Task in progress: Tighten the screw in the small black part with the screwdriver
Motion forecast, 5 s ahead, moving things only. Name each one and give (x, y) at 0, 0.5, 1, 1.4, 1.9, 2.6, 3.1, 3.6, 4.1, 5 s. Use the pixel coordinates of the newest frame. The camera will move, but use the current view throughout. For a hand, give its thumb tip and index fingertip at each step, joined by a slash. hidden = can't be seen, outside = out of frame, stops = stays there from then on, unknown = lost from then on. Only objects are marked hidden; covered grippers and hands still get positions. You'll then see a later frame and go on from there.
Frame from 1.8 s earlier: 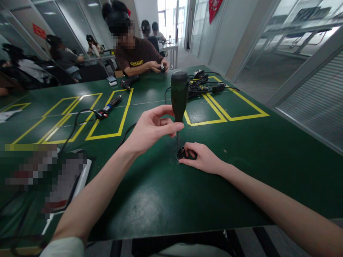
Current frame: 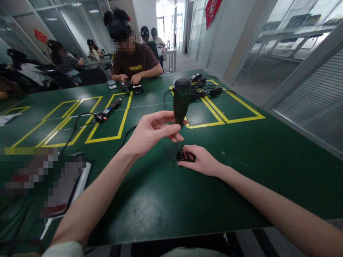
dark green screwdriver: (181, 113) (174, 113) (175, 115) (180, 115) (177, 115) (175, 116) stops
left hand: (185, 129)/(183, 120) (183, 127)/(186, 119) (188, 132)/(185, 123) (188, 134)/(187, 125) (186, 132)/(188, 123) (186, 135)/(181, 123) (188, 140)/(180, 126) (185, 134)/(183, 128) (183, 133)/(186, 127) (189, 139)/(183, 127)

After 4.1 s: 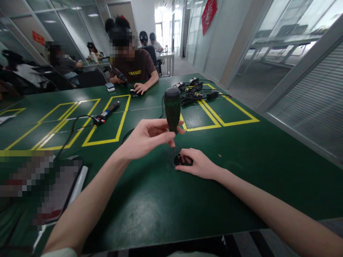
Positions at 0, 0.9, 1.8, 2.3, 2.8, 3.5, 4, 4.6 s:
dark green screwdriver: (173, 121) (173, 122) (170, 120) (175, 120) (176, 122) (180, 123) stops
left hand: (180, 137)/(183, 130) (186, 142)/(180, 131) (185, 139)/(180, 129) (187, 140)/(179, 128) (187, 143)/(179, 128) (186, 143)/(183, 129) (179, 140)/(183, 130) (175, 131)/(182, 129)

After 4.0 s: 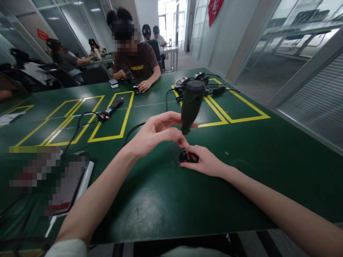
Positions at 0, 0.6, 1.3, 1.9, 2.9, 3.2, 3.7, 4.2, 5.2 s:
dark green screwdriver: (189, 116) (187, 117) (185, 113) (181, 112) (180, 111) (175, 111) (175, 112) (172, 112) (176, 116)
left hand: (186, 136)/(190, 125) (182, 127)/(188, 125) (178, 128)/(185, 121) (176, 124)/(187, 122) (176, 125)/(187, 114) (173, 121)/(183, 119) (179, 123)/(192, 118) (183, 124)/(192, 118) (191, 131)/(190, 130)

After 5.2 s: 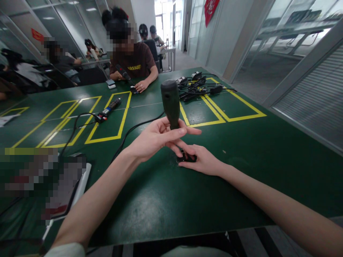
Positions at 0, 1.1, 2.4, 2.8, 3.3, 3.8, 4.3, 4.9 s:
dark green screwdriver: (173, 116) (182, 118) (179, 113) (175, 113) (174, 113) (175, 112) (175, 111) (171, 109)
left hand: (188, 131)/(187, 130) (191, 139)/(186, 129) (173, 109)/(191, 120) (170, 106)/(188, 123) (165, 104)/(188, 121) (173, 112)/(187, 125) (174, 116)/(198, 121) (173, 115)/(191, 112)

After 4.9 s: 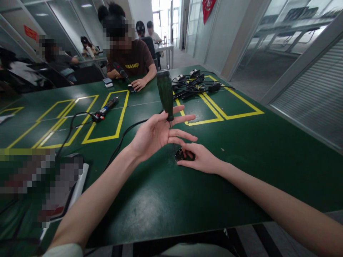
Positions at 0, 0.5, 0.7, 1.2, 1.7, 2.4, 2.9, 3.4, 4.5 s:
dark green screwdriver: (168, 107) (171, 106) (173, 105) (173, 107) (176, 108) (174, 112) (177, 110) (176, 114) (184, 118)
left hand: (170, 114)/(188, 110) (175, 115)/(183, 118) (176, 117)/(186, 112) (177, 118)/(190, 114) (174, 118)/(187, 119) (182, 129)/(182, 119) (176, 122)/(186, 118) (183, 131)/(180, 119) (185, 136)/(193, 122)

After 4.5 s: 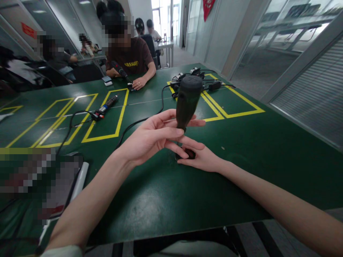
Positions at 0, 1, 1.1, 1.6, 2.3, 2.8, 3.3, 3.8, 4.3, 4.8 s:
dark green screwdriver: (184, 116) (172, 107) (174, 107) (182, 110) (182, 110) (180, 110) (177, 109) (175, 107) (175, 108) (171, 107)
left hand: (185, 134)/(194, 120) (180, 126)/(188, 113) (186, 127)/(186, 117) (190, 130)/(189, 121) (187, 130)/(184, 123) (165, 107)/(183, 122) (160, 95)/(184, 118) (164, 97)/(183, 115) (165, 99)/(185, 115) (158, 97)/(185, 110)

